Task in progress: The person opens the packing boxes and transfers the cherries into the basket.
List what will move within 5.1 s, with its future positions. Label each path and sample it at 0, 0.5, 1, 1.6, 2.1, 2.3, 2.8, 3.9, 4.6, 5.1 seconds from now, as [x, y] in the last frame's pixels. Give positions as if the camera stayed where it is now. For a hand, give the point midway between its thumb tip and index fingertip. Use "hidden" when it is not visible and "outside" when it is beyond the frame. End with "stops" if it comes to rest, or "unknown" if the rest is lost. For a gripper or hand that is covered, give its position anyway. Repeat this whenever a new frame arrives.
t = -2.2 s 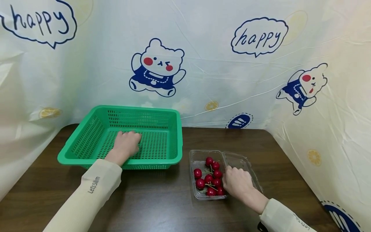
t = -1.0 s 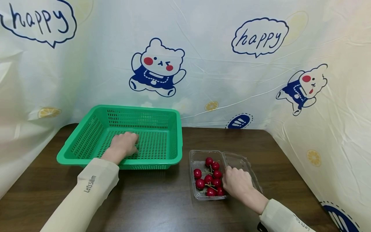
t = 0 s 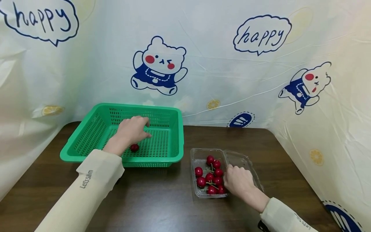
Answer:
left hand: [144, 132] [158, 126] [178, 131] [194, 142] [205, 152] [207, 155] [206, 158] [204, 165] [206, 169] [207, 169]

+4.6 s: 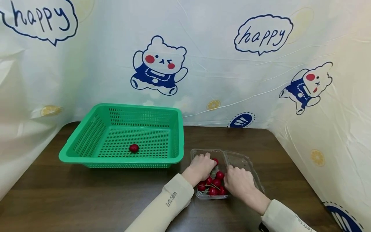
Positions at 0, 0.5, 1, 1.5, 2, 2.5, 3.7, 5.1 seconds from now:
red cherry: hidden hidden hidden hidden hidden hidden [188, 139] [154, 131]
left hand: [206, 170] [207, 170] [208, 170] [208, 169] [207, 165] [204, 157] [185, 144] [149, 133]

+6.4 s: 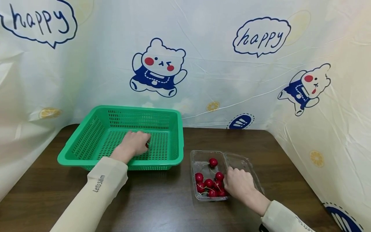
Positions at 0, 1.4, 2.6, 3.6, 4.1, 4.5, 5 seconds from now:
left hand: [142, 147] [143, 145] [159, 133] [195, 152] [205, 167] [208, 177] [207, 181]

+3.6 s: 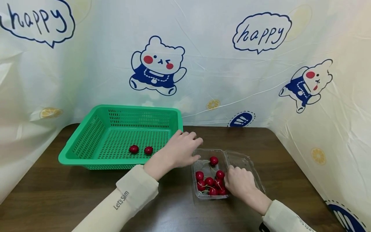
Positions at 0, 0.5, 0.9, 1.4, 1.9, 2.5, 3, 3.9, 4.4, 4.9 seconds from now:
left hand: [195, 151] [205, 165] [208, 176] [207, 180] [206, 179] [205, 180] [206, 180] [208, 178] [209, 174] [208, 164]

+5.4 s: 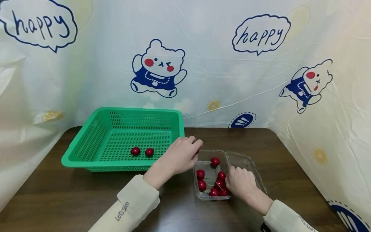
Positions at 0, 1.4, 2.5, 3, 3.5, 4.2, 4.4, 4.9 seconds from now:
red cherry: [198, 151] [148, 132] [143, 139] [141, 145] [140, 149] [142, 156] [143, 156] [149, 159]
left hand: [194, 152] [145, 134] [140, 143] [139, 149] [137, 153] [137, 152] [137, 151] [138, 148]

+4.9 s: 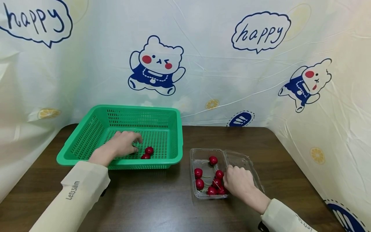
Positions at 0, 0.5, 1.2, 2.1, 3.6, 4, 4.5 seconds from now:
left hand: [135, 147] [140, 139] [148, 135] [184, 143] [202, 171] [201, 171] [200, 175]

